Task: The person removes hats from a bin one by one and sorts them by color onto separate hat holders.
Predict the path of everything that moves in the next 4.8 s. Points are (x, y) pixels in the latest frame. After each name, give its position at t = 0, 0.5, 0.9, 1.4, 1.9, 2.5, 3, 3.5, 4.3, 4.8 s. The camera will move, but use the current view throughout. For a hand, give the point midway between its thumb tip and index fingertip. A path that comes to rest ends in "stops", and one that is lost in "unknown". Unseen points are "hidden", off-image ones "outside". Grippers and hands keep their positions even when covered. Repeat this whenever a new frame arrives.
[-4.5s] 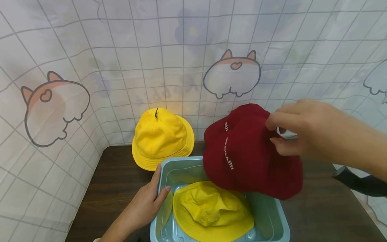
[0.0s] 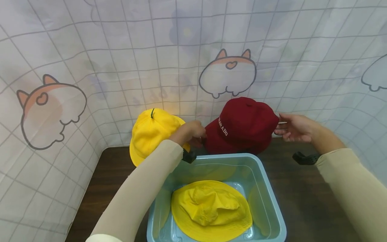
dark red baseball cap with white lettering: (243, 123) (246, 122) (246, 121) (244, 122) (240, 126) (238, 127) stops
left hand: (205, 137) (206, 134) (206, 132) (206, 129) (205, 132) (204, 131) (197, 122) (181, 143) (160, 165) (162, 171)
right hand: (271, 117) (276, 114) (276, 115) (275, 123) (268, 138) (264, 140) (274, 128) (266, 109) (207, 177) (201, 197)

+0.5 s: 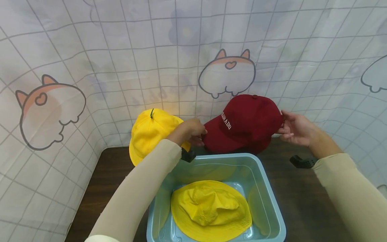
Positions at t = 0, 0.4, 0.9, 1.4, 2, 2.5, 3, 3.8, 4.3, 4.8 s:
dark red baseball cap with white lettering: (246, 122) (246, 121) (244, 122) (240, 126) (238, 127) stops
left hand: (205, 134) (205, 132) (206, 129) (204, 132) (203, 131) (197, 122) (181, 143) (159, 165) (162, 171) (162, 172)
right hand: (275, 114) (275, 114) (274, 123) (268, 137) (263, 140) (273, 128) (266, 109) (207, 177) (201, 197) (209, 205)

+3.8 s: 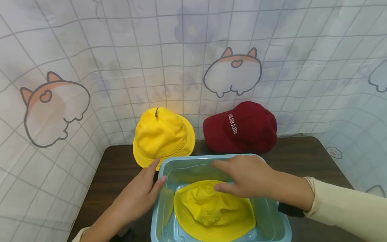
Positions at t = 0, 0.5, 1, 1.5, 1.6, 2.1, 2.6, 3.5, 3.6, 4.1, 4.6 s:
plain yellow bucket hat: (214, 210) (214, 210) (214, 209) (214, 209) (214, 209) (217, 212) (215, 201) (216, 156) (214, 149) (192, 123) (168, 111)
left hand: (164, 164) (166, 171) (167, 171) (168, 174) (167, 174) (167, 174) (167, 173) (166, 172) stops
right hand: (212, 177) (206, 197) (214, 205) (218, 200) (217, 199) (214, 194) (219, 182) (225, 131) (223, 124) (201, 92) (178, 83)

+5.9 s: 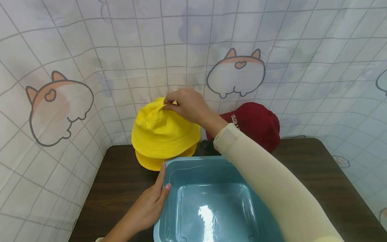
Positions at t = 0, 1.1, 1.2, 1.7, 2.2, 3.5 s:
left hand: (170, 170) (131, 134) (133, 133) (135, 131) (135, 137) (144, 152)
right hand: (165, 107) (196, 121) (195, 123) (194, 131) (194, 138) (190, 137)

